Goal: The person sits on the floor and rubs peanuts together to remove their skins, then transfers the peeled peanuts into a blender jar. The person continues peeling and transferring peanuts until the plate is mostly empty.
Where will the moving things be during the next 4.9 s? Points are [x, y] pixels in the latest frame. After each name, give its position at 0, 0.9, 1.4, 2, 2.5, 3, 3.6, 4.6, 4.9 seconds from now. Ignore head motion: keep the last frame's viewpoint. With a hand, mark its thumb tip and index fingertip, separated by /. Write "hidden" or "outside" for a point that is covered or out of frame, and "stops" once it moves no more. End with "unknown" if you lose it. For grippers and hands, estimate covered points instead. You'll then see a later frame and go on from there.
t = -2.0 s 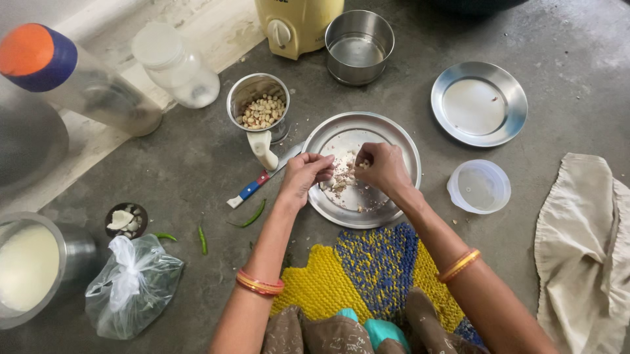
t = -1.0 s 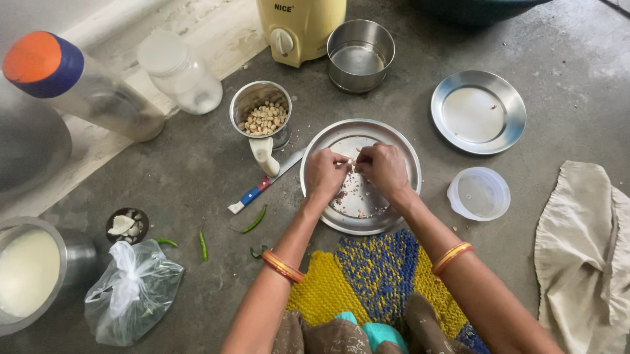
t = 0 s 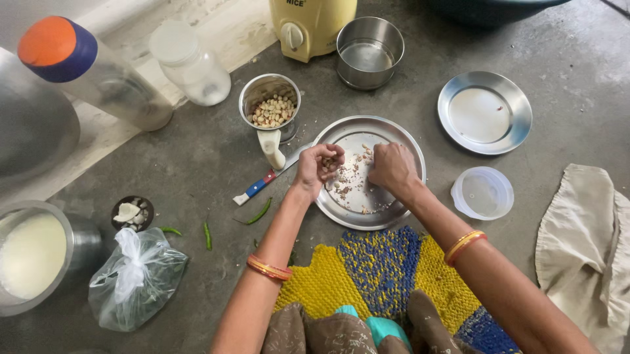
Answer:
handful of peeled peanuts: [329, 164] [347, 170] [271, 112] stops
left hand: [330, 151]/[342, 151] [334, 144]/[359, 155] [256, 88]/[284, 90] [342, 167]/[343, 162] [342, 183]/[345, 186] [343, 155]/[346, 153] [360, 163]/[357, 163] [352, 159]/[354, 154] [329, 165]/[334, 162]
right hand: [379, 169]/[379, 164] [362, 169]/[373, 164] [365, 156]/[359, 154] [379, 155]/[375, 151] [377, 185]/[374, 180] [418, 144]/[411, 146] [391, 160]/[385, 154] [371, 162]/[374, 159] [369, 170]/[370, 168]

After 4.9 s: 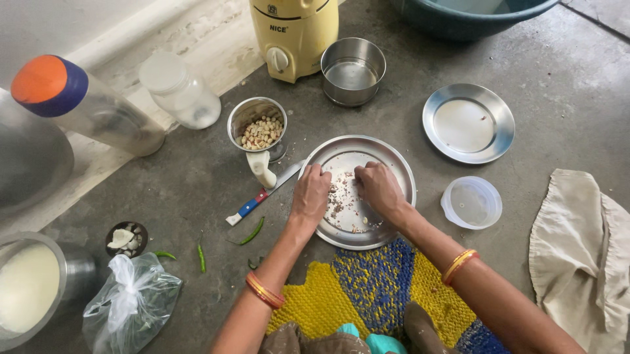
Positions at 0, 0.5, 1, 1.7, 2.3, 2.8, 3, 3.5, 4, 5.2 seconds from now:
left hand: [321, 178]/[326, 176] [328, 168]/[334, 167] [323, 173]/[330, 170] [316, 194]/[317, 191] [326, 199]/[321, 196] [329, 199]/[320, 195] [333, 207]/[322, 201] [326, 201]/[328, 197] [334, 193]/[331, 198] [314, 149]/[318, 157]
right hand: [360, 182]/[360, 180] [357, 174]/[360, 170] [370, 198]/[369, 192] [337, 184]/[340, 182] [336, 210]/[335, 207] [387, 176]/[385, 171] [387, 182]/[383, 178] [382, 189]/[381, 185] [349, 178]/[348, 175] [334, 189]/[332, 185]

